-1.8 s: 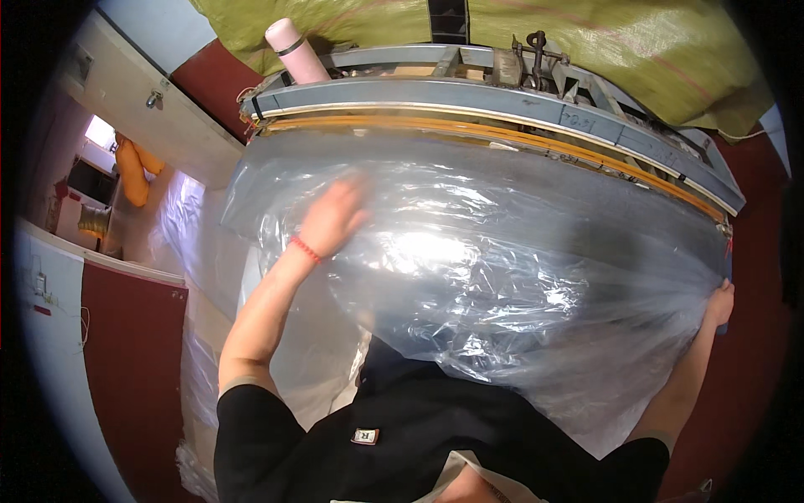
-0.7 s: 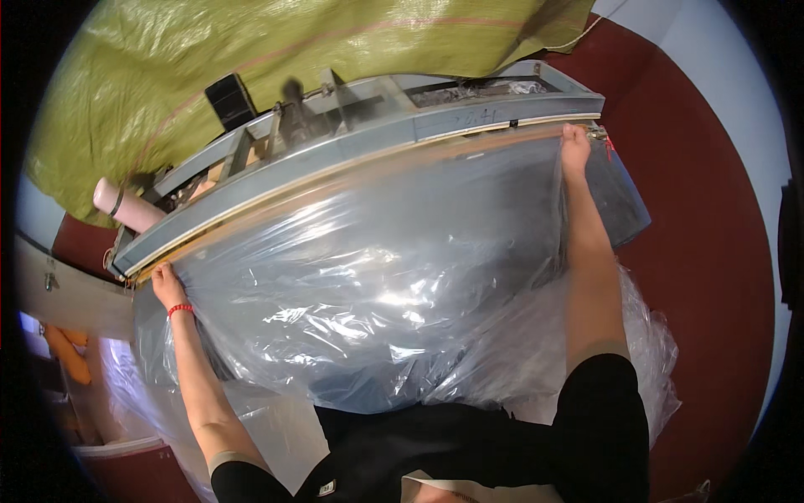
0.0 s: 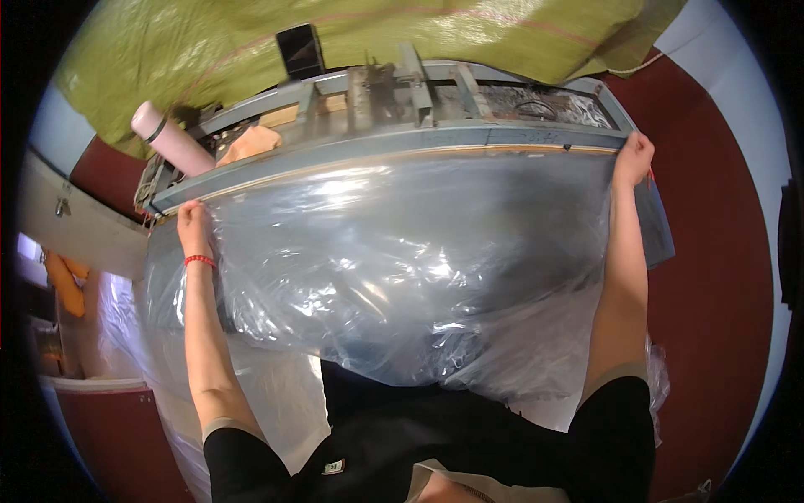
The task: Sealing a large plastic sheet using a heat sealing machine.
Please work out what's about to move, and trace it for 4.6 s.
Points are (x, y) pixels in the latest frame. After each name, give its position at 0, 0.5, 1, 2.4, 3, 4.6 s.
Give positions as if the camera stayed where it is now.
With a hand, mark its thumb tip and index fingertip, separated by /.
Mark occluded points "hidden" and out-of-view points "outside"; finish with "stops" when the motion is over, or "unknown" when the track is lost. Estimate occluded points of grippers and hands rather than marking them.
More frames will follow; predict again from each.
large clear plastic sheet: (408, 270) (350, 302) (423, 325) (392, 324) (415, 327) (421, 268)
left hand: (195, 205)/(193, 204) (174, 282)/(172, 288) (281, 297)/(261, 264) (241, 324)/(244, 326) (297, 312)/(273, 275) (203, 192)/(211, 199)
right hand: (633, 133)/(636, 136) (420, 192)/(428, 194) (629, 212)/(634, 219) (630, 211)/(635, 219) (631, 211)/(634, 218) (623, 151)/(623, 150)

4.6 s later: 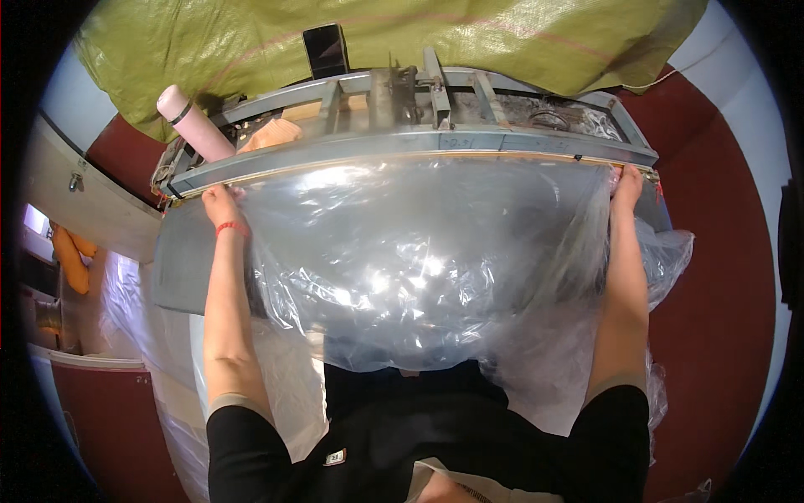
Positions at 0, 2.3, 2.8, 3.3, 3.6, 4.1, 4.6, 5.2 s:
large clear plastic sheet: (427, 264) (375, 450) (375, 450) (375, 450) hidden hidden hidden hidden
large clear plastic sheet: hidden (201, 366) (227, 393) (282, 384) (346, 358) (335, 336) (335, 295) (379, 291)
left hand: (218, 181)/(226, 189) (212, 359)/(212, 356) (273, 388)/(268, 386) (310, 379)/(296, 372) (374, 404)/(372, 387) (119, 303)/(119, 299) (167, 279)/(157, 276) (232, 221)/(216, 207)
right hand: (629, 165)/(630, 165) (534, 321)/(529, 308) (356, 371)/(333, 349) (440, 385)/(445, 378) (594, 342)/(600, 338) (682, 260)/(683, 260) (588, 275)/(601, 269) (499, 292)/(496, 279)

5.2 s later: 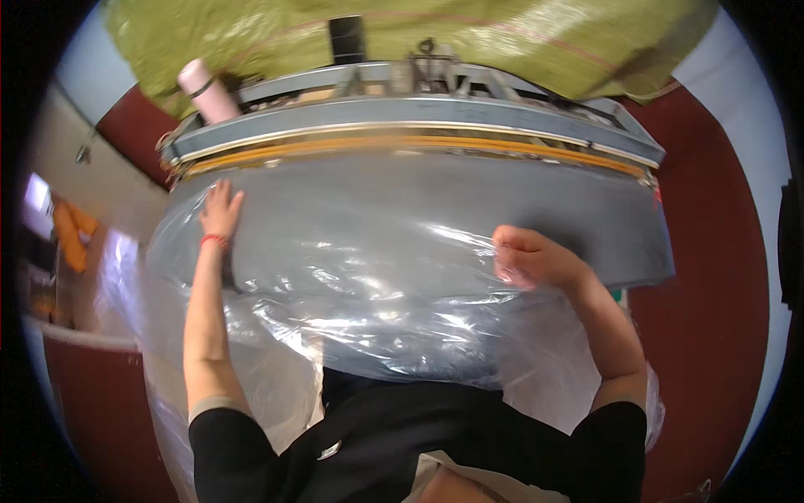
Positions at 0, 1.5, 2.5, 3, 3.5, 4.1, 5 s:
large clear plastic sheet: (383, 277) (425, 267) (467, 237) stops
large clear plastic sheet: hidden hidden (226, 457) (220, 463) (209, 405) (437, 309) (500, 284)
left hand: (242, 195)/(227, 181) (167, 207)/(160, 202) (238, 472)/(235, 483) (199, 498)/(195, 494) (176, 286)/(171, 252) (170, 151)/(166, 153) (302, 187)/(300, 197)
right hand: (509, 272)/(506, 260) (621, 212)/(641, 207) (599, 154)/(608, 143) (575, 146)/(579, 130) (238, 365)/(212, 303) (674, 254)/(671, 249) (642, 297)/(638, 313)

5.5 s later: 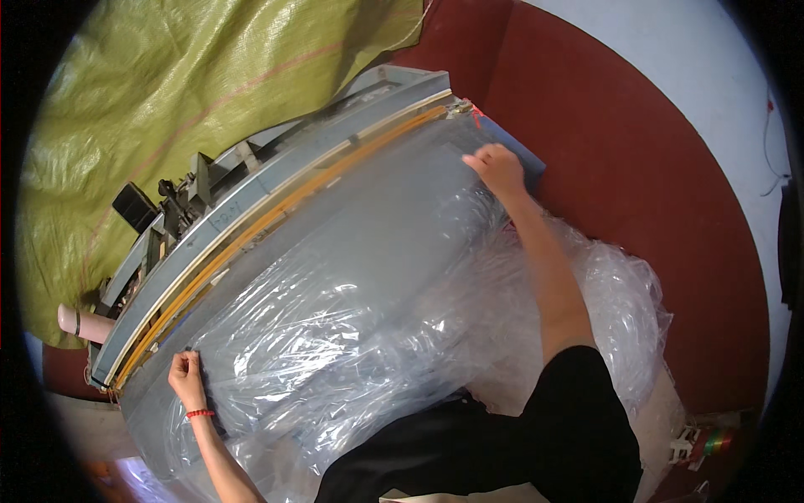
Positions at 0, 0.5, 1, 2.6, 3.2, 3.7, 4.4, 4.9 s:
large clear plastic sheet: (358, 270) (358, 270) (358, 270) (331, 334) (326, 332) (324, 341) (294, 395) (315, 375)
large clear plastic sheet: (364, 314) (328, 343) (235, 432) (292, 344) (286, 322) (276, 351) (243, 445) (274, 415)
left hand: (193, 353)/(194, 360) (200, 408)/(201, 399) unknown
right hand: (470, 161)/(482, 161) (444, 148)/(451, 145) (480, 131)/(489, 132) (489, 109)/(489, 111) (454, 104)/(454, 110) (456, 102)/(453, 109) (188, 385)/(179, 363) (242, 297)/(249, 296)

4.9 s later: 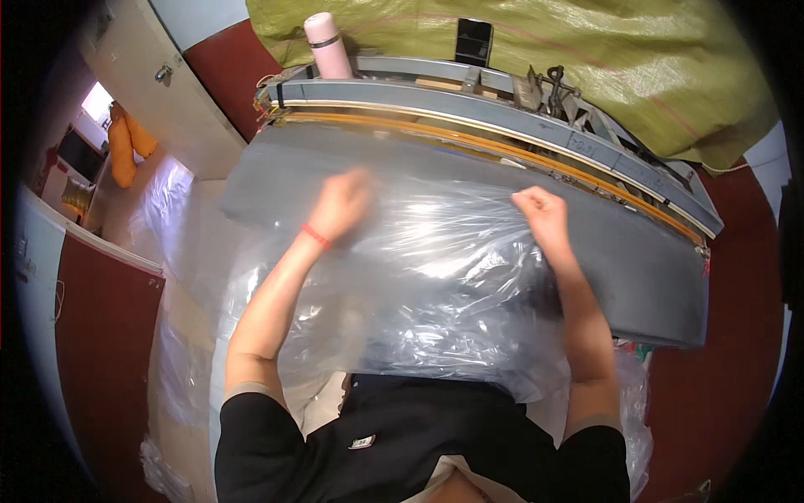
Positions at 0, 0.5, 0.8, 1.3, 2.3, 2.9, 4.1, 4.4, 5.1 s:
large clear plastic sheet: (433, 289) (437, 300) (433, 282) (435, 277) (437, 281) (509, 280) (499, 266) (469, 261) (421, 294)
large clear plastic sheet: (433, 289) (438, 299) (434, 280) (436, 275) (438, 280) (524, 276) (514, 257) (470, 259) (414, 299)
left hand: (366, 192)/(374, 189) (233, 224)/(235, 226) (245, 185)/(254, 173) (270, 159)/(280, 144) (336, 182)/(333, 165) (290, 120)/(292, 128) (297, 120)/(298, 121) (304, 141)/(305, 140) (270, 250)/(263, 250)
right hand: (521, 197)/(523, 202) (706, 300)/(706, 305) (706, 307)/(707, 313) (706, 309)/(706, 316) (706, 307)/(706, 313) (727, 284)/(721, 286) (707, 249)/(704, 252) (730, 308)/(732, 308) (477, 204)/(483, 207)

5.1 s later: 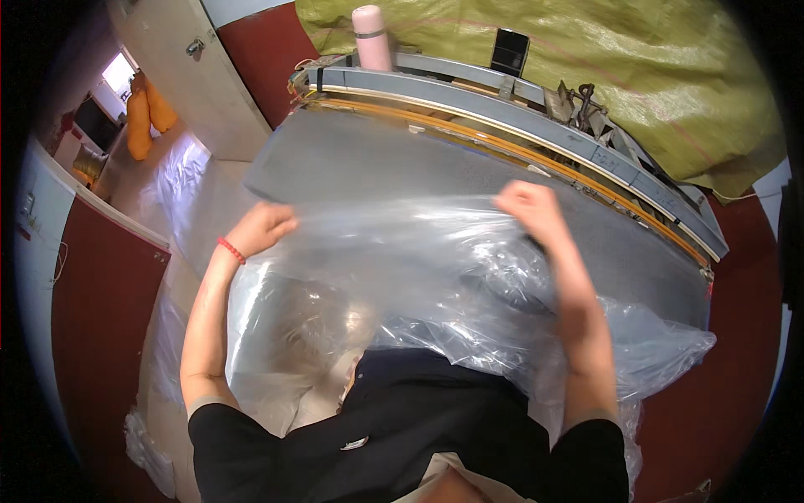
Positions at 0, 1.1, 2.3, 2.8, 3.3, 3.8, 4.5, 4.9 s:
large clear plastic sheet: (433, 289) (487, 276) (524, 312) (487, 300) (520, 294) (519, 302) (539, 276) (532, 260)
large clear plastic sheet: (433, 289) (487, 276) (524, 312) (487, 300) (520, 294) (519, 302) (539, 276) (532, 260)
left hand: (292, 231)/(284, 230) (296, 141)/(278, 124) (615, 344)/(613, 352) (386, 220)/(380, 187) (470, 229)/(481, 195) (466, 188)/(464, 169) (391, 115)/(394, 123) (381, 108)/(379, 117)
right hand: (500, 203)/(505, 207) (704, 330)/(705, 335) (704, 316)/(703, 315) (702, 315)/(702, 318) (704, 314)/(702, 320) (708, 319)/(706, 322) (701, 271)/(700, 274) (687, 247)/(686, 254)

